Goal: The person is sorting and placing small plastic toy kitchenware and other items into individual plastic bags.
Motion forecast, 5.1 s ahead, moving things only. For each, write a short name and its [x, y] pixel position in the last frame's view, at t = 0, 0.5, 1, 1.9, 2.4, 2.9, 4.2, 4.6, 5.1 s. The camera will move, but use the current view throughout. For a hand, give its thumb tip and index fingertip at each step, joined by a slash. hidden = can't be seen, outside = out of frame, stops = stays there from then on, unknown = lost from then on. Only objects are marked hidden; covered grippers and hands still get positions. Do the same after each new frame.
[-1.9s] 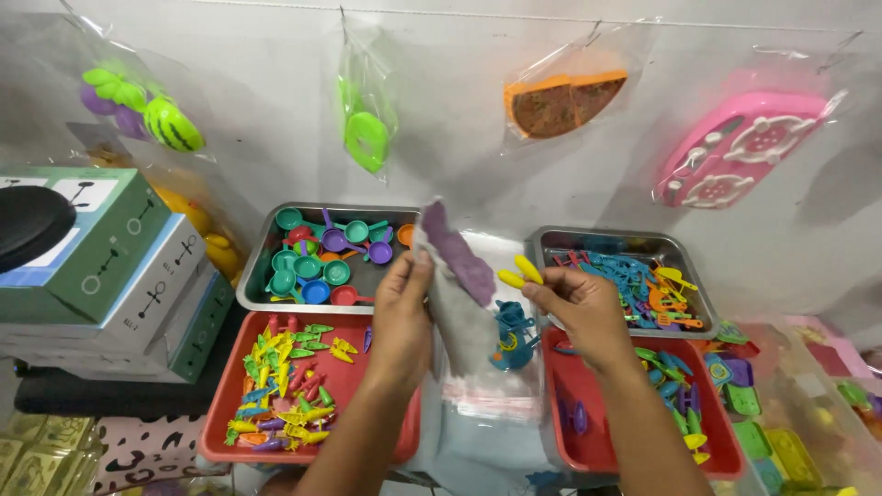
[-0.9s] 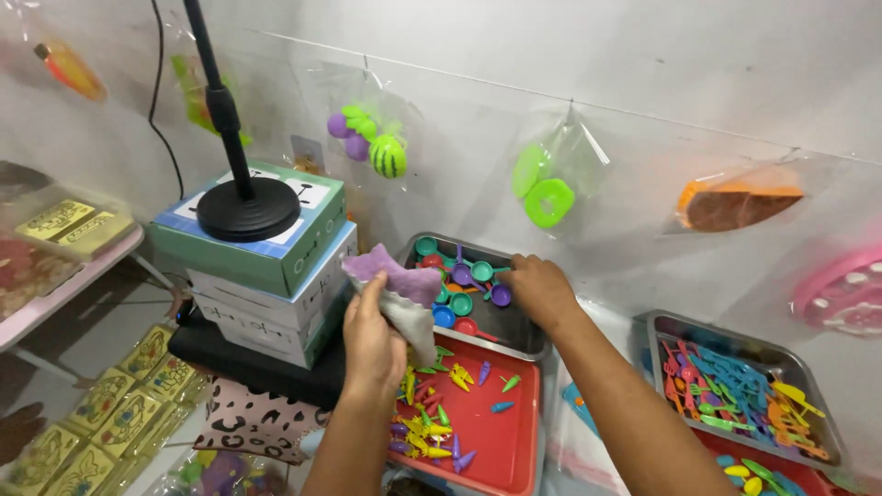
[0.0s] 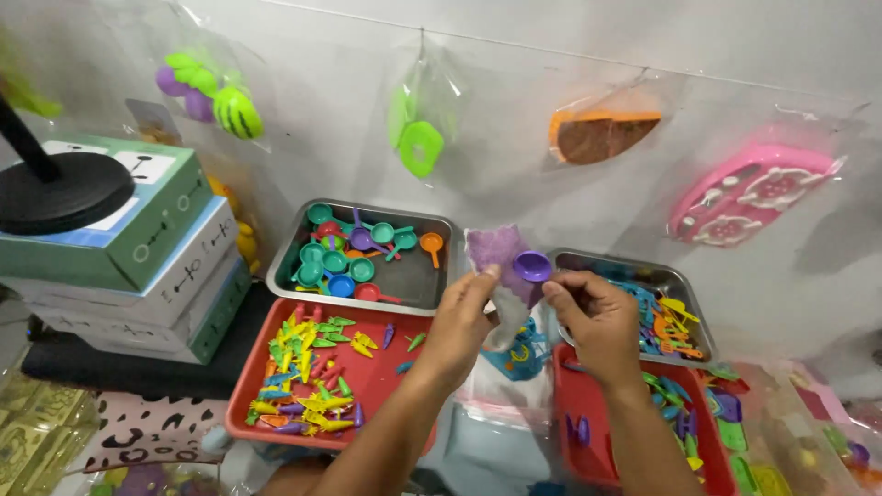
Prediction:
purple and grey cloth: [499, 269] [527, 292] [536, 312] [532, 303] [520, 283] [544, 294] [252, 248] [256, 253] [281, 245]
small purple toy pan: [532, 266] [547, 287] [546, 311] [529, 292] [521, 282] [544, 289] [493, 304] stops
small red toy vegetable: hidden hidden hidden hidden hidden hidden hidden [330, 358] [380, 324]
left hand: [490, 275]/[518, 271] [542, 304]/[535, 288] [515, 321]/[528, 295] [536, 307]/[523, 308] [518, 297]/[523, 291] [551, 312]/[551, 325] [198, 239]/[221, 233] [201, 238]/[228, 237] [224, 236]/[256, 221]
right hand: [550, 289]/[548, 288] [552, 313]/[547, 311] [553, 326]/[547, 325] [558, 319]/[547, 320] [543, 319]/[535, 303] [542, 321]/[535, 314] [445, 350]/[440, 337] [341, 380]/[336, 354] [390, 336]/[382, 321]

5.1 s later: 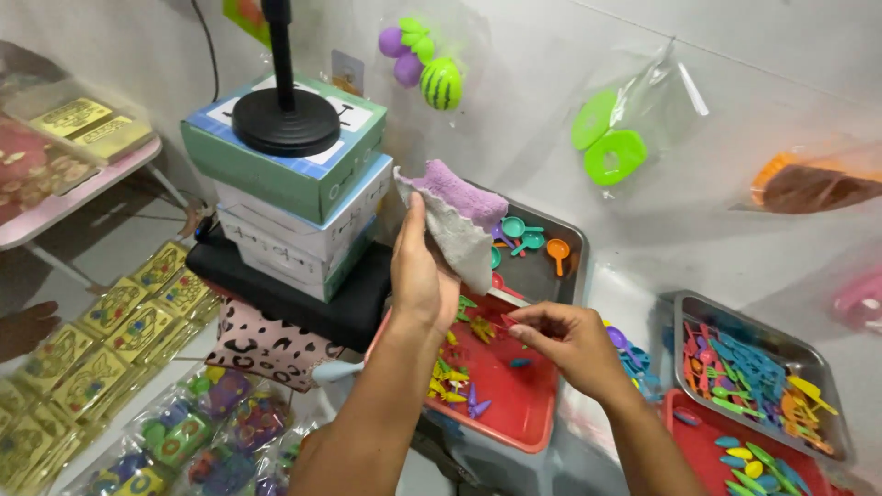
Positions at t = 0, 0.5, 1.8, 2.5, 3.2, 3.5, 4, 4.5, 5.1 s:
purple and grey cloth: [458, 218] [651, 314] [695, 334] [691, 366] [698, 350] [699, 349] [678, 378] [705, 363] [674, 364]
small red toy vegetable: [509, 321] [724, 343] [732, 342] [731, 353] [707, 350] [710, 345] [715, 339] [731, 355] [726, 355]
left hand: [415, 194]/[441, 188] [611, 283]/[647, 290] [702, 340]/[688, 355] [703, 363]/[702, 362] [702, 361]/[721, 335] [711, 356]/[718, 343] [704, 357]/[705, 345] [706, 362]/[718, 338] [706, 350]/[696, 337]
right hand: [516, 335]/[511, 319] [735, 365]/[737, 344] [732, 360]/[736, 342] [720, 367]/[712, 360] [700, 370]/[696, 348] [698, 371]/[699, 340] [718, 359]/[720, 343] [728, 375]/[720, 372] [692, 359]/[697, 339]

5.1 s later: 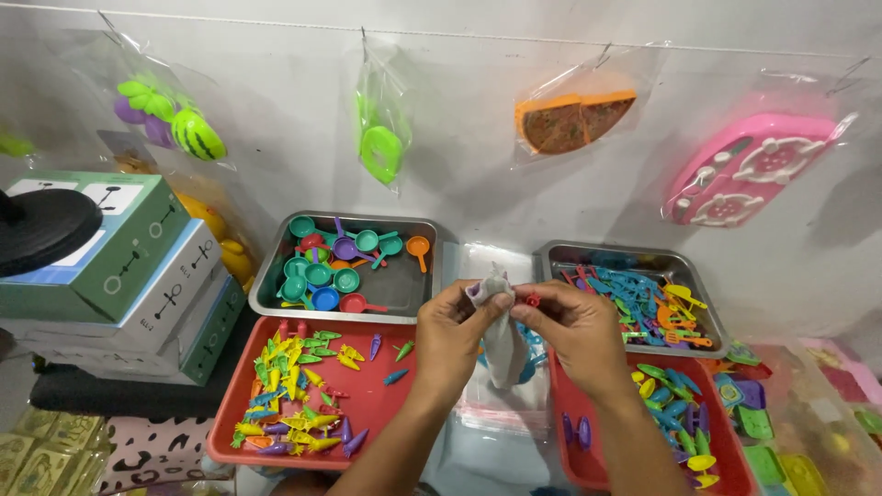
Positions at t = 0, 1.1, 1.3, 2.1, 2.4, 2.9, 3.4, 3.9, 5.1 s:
purple and grey cloth: [496, 324] [481, 319] [498, 317] [530, 328] [526, 314] [528, 330] [613, 285] [551, 274] [551, 274]
small red toy vegetable: [532, 299] hidden hidden hidden hidden hidden [501, 332] stops
left hand: [512, 302]/[504, 293] [511, 337]/[487, 297] [502, 335]/[486, 290] [492, 313]/[489, 266] [490, 321]/[492, 281] [485, 301]/[491, 300] [477, 322]/[472, 299] [477, 367]/[484, 363] [474, 399]/[477, 385]
right hand: [511, 312]/[511, 293] [506, 344]/[496, 313] [524, 329]/[522, 320] [559, 311]/[558, 271] [552, 341]/[552, 287] [568, 305]/[566, 297] [619, 265]/[618, 256] [579, 282]/[584, 276] [508, 382]/[500, 350]

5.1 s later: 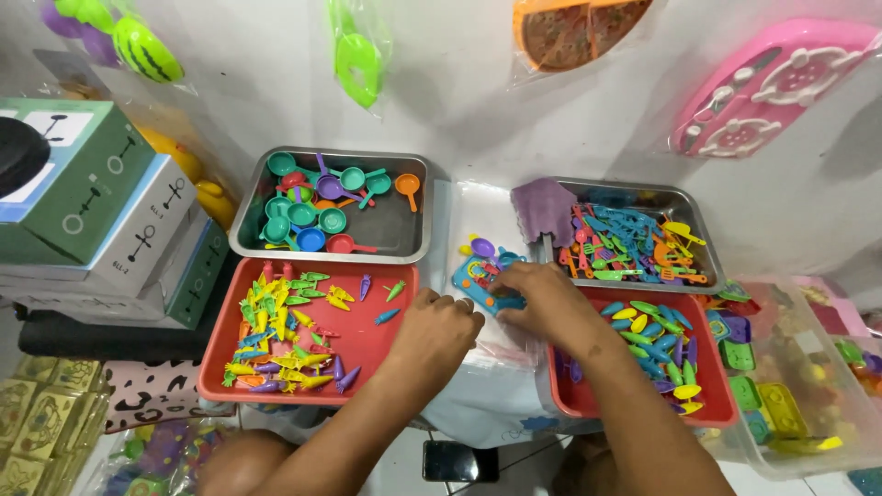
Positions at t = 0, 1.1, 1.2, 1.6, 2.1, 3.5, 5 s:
blue toy stove: [482, 282] [482, 282] [482, 282] [482, 282] [482, 282] [482, 282] [475, 221]
clear plastic bag: [493, 333] [495, 301] [497, 298] [452, 257] [487, 302] [490, 263] [428, 216]
left hand: [465, 338]/[469, 324] [460, 291]/[455, 285] [458, 282]/[456, 272] [378, 226]/[373, 215] [475, 247]/[460, 208] [463, 221]/[475, 222] [375, 182]/[388, 177]
right hand: [500, 320]/[492, 289] [508, 296]/[494, 279] [510, 297]/[495, 277] [507, 286]/[505, 257] [535, 285]/[530, 270] [519, 301]/[514, 271] [483, 220]/[489, 184]

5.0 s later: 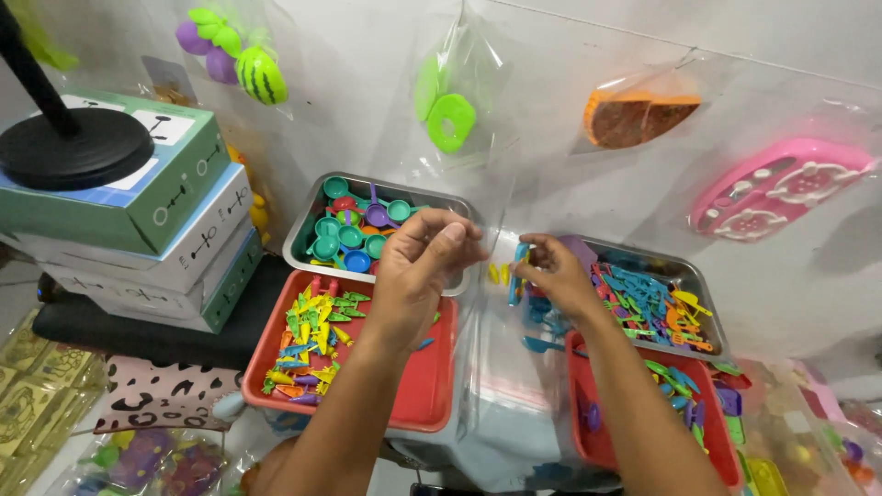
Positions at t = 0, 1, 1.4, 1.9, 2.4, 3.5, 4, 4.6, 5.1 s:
blue toy stove: [518, 273] [738, 286] [698, 287] [700, 261] [678, 278] [677, 284] [666, 281] [644, 280] [660, 289]
clear plastic bag: [493, 262] [565, 267] [570, 291] [580, 305] [596, 313] [592, 319] stops
left hand: [454, 227]/[462, 224] [553, 266]/[557, 270] [558, 291]/[557, 286] [572, 308]/[577, 299] [578, 324]/[577, 309] [573, 316]/[575, 306] [578, 328]/[576, 312] [572, 308]/[572, 300] [570, 311]/[572, 304]
right hand: [515, 272]/[522, 241] [754, 258]/[727, 257] [706, 252]/[685, 244] [691, 280]/[693, 258] [652, 295]/[656, 276] [646, 296]/[664, 251] [629, 292]/[644, 266] [627, 286]/[638, 260] [633, 293]/[641, 266]

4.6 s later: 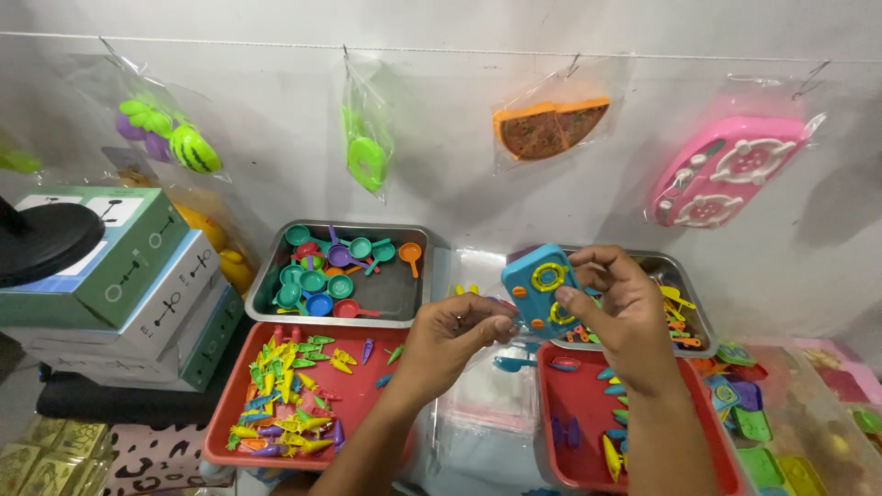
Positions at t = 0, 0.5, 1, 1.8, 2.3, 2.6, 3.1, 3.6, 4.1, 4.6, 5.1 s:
blue toy stove: [543, 291] [555, 298] [540, 299] [534, 302] [531, 306] [530, 303] [531, 309] [523, 314] [519, 316] [526, 308] [524, 317]
clear plastic bag: [526, 333] [533, 336] [534, 339] [526, 343] [521, 345] [521, 347] [516, 349] [512, 352] [515, 329] [523, 320] [524, 320]
left hand: [509, 323]/[511, 314] [510, 326]/[514, 318] [507, 330]/[509, 323] [505, 325]/[505, 313] [508, 324]/[506, 309] [506, 330]/[508, 312] [513, 338]/[514, 317] [508, 331]/[510, 310] [506, 329]/[509, 305] [498, 317]/[501, 278] [498, 309]/[509, 296]
right hand: [559, 293]/[569, 264] [564, 300]/[570, 270] [552, 296]/[554, 270] [540, 302]/[546, 281] [538, 309]/[543, 284] [542, 309]/[547, 286] [540, 316]/[546, 293] [536, 318]/[530, 294] [533, 320]/[530, 276] [546, 314]/[545, 279] [552, 317]/[554, 308]

